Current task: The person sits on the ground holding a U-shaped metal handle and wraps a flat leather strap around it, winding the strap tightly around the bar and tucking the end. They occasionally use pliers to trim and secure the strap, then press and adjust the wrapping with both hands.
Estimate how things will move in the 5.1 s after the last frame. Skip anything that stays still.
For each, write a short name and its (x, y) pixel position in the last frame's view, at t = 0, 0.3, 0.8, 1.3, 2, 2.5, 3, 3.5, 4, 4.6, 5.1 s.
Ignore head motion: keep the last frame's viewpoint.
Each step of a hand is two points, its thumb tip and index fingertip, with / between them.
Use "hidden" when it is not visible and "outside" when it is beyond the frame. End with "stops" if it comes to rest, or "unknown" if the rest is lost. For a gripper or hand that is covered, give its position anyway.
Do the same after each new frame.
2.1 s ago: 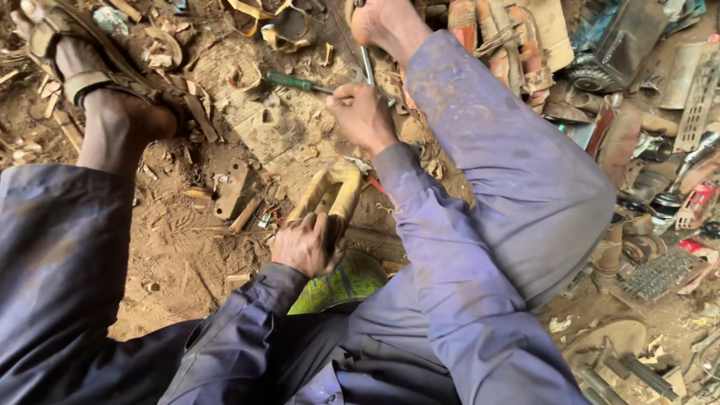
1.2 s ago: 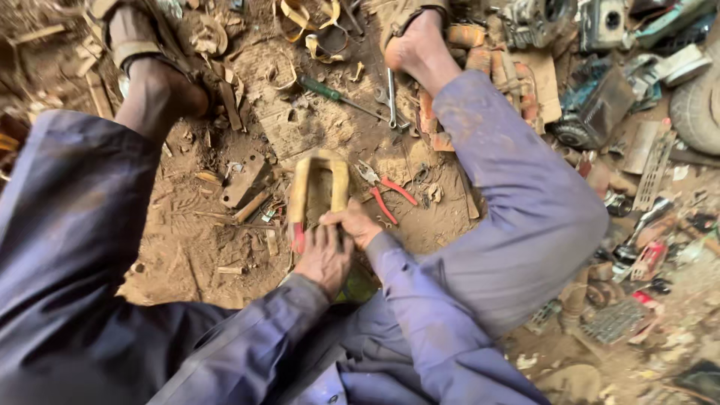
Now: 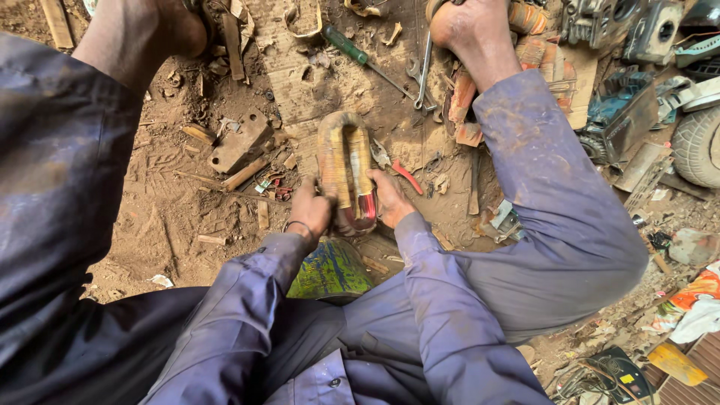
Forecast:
tape-wrapped U-shaped metal loop: (347, 174) (360, 169) (369, 161) (399, 148) (405, 149) (395, 139) (423, 137) (406, 120) (410, 119) (417, 111) (401, 93)
left hand: (332, 197)/(326, 184) (346, 192)/(346, 182) (359, 184)/(354, 164) (395, 147)/(404, 143) (423, 120)/(430, 111) (425, 114)/(423, 118) (426, 61)/(425, 50) (427, 128)/(421, 118) (418, 138)/(418, 136) (382, 134)/(374, 138) (445, 127)/(405, 114)
right hand: (371, 171)/(357, 175) (377, 164)/(366, 168) (387, 162)/(369, 165) (386, 181)/(396, 164) (395, 168)/(405, 142) (394, 162)/(438, 118) (424, 147)/(432, 142) (437, 147)/(435, 132) (447, 135)/(445, 124) (457, 87)/(449, 75) (433, 118)/(420, 98)

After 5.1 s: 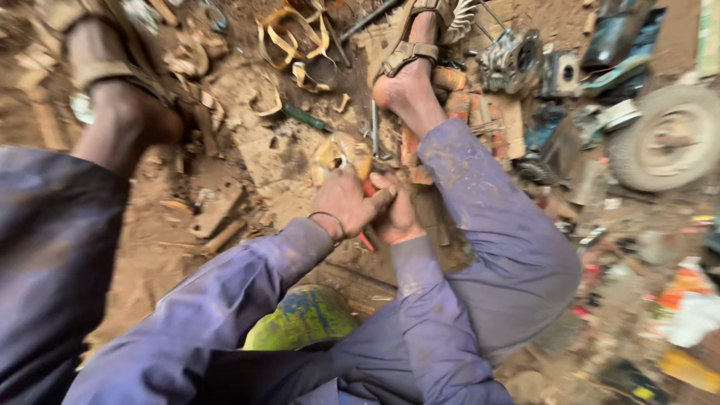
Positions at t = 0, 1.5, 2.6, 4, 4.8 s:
tape-wrapped U-shaped metal loop: (347, 166) (309, 190) (334, 193) (342, 190) (375, 191)
left hand: (386, 191)/(353, 182) (313, 210)/(290, 184) (327, 230)/(337, 203) (361, 221)/(338, 198) (388, 206)/(374, 196)
right hand: (377, 183)/(365, 167) (324, 117)/(324, 129) (343, 32)/outside (377, 183)/(357, 180) (420, 198)/(406, 190)

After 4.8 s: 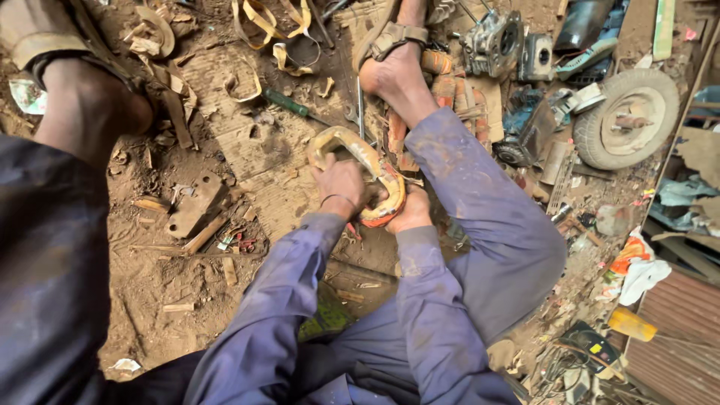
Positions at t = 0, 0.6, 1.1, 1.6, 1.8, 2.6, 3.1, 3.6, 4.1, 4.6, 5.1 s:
tape-wrapped U-shaped metal loop: (358, 174) (356, 172) (358, 169) (359, 166) (359, 166) (354, 166) (355, 167) (329, 173) (284, 170) (281, 164) (287, 164)
short yellowish strap piece: hidden hidden (381, 167) (304, 83) (265, 94) (270, 93) stops
left hand: (373, 189)/(358, 179) (382, 185)/(365, 181) (379, 176)/(373, 175) (324, 106)/(327, 109) (321, 131)/(296, 126) (374, 168)/(357, 168) (366, 169)/(360, 165) (334, 174)/(331, 169) (266, 164)/(225, 141) (226, 101)/(179, 64) (220, 96)/(182, 59)
right hand: (404, 181)/(390, 172) (395, 173)/(396, 167) (396, 168)/(397, 159) (399, 160)/(401, 150) (396, 161)/(398, 153) (391, 158)/(395, 149) (389, 158)/(393, 150) (329, 173)/(350, 154) (297, 180)/(296, 174) (254, 190)/(268, 182) (244, 174)/(254, 193)

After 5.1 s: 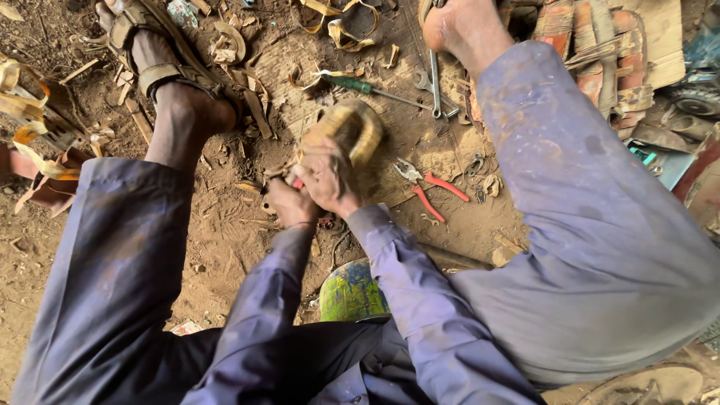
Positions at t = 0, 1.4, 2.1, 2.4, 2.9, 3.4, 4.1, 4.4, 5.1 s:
tape-wrapped U-shaped metal loop: (335, 146) (364, 170) (385, 178) (387, 179) (390, 187) (380, 150) (347, 139) (348, 148) (348, 165)
long yellowish strap: hidden (393, 159) (430, 174) (445, 171) (410, 176) (344, 142) (333, 130) (349, 138) (352, 150)
left hand: (248, 90)/(218, 61) (367, 208)/(379, 182) (402, 230)/(413, 212) (405, 232)/(418, 214) (405, 242)/(411, 224) (380, 190)/(378, 160) (331, 174)/(313, 129) (340, 170)/(313, 127) (362, 203)/(371, 175)
right hand: (302, 158)/(315, 175) (409, 145)/(422, 162) (421, 181)/(447, 175) (439, 185)/(436, 192) (400, 157)/(407, 160) (440, 79)/(431, 77) (347, 147)/(344, 151) (368, 154)/(364, 157) (335, 120)/(341, 115)

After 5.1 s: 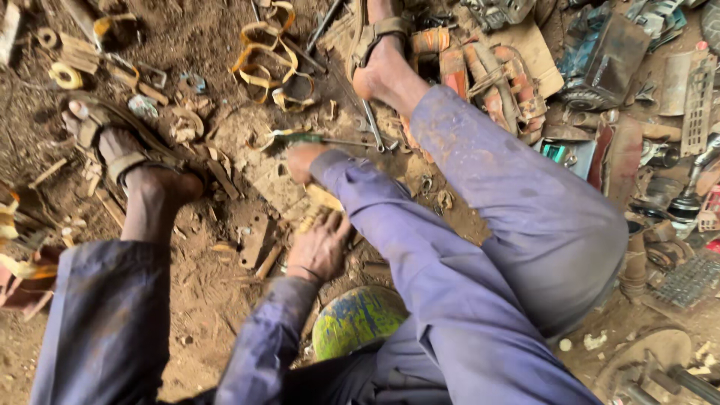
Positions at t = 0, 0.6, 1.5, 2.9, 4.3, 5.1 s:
tape-wrapped U-shaped metal loop: (319, 209) (327, 198) (329, 197) (320, 196) (322, 196) (334, 192)
long yellowish strap: (321, 196) (319, 187) (351, 183) (315, 175) (282, 134) (344, 195)
left hand: (339, 241)/(342, 213) (322, 230)/(294, 172) (310, 223)/(301, 194) (319, 219)/(305, 190) (329, 217)/(309, 184) (317, 223)/(309, 193)
right hand: (300, 173)/(305, 167) (345, 205)/(342, 185) (358, 159)/(355, 166) (339, 182)/(336, 182) (329, 184)/(322, 173) (353, 119)/(360, 128)

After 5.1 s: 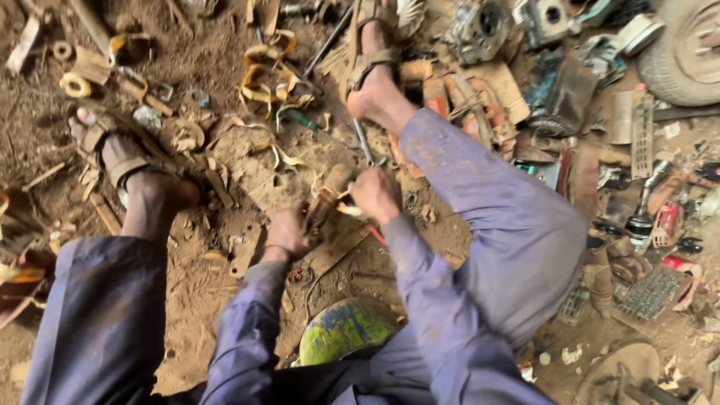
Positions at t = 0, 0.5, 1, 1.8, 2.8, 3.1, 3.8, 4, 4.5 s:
tape-wrapped U-shaped metal loop: (326, 202) (327, 213) (327, 207) (300, 204) (325, 214) (323, 207) (318, 224) (320, 217) (311, 205)
long yellowish strap: (338, 202) (312, 181) (256, 126) (233, 99) (337, 163) (322, 118) (309, 119) stops
left hand: (309, 232)/(301, 203) (325, 247)/(327, 219) (320, 238)/(318, 224) (294, 232)/(293, 221) (302, 237)/(297, 230) (307, 230)/(306, 228) (320, 249)/(318, 231) (316, 247)/(310, 227) (309, 228)/(300, 218)
right hand: (348, 130)/(354, 139) (342, 107)/(349, 113) (314, 31)/(321, 37) (304, 188)/(303, 189) (227, 51)/(240, 35) (339, 168)/(349, 147) (307, 186)/(306, 177) (310, 151)/(311, 146) (322, 183)/(315, 173)

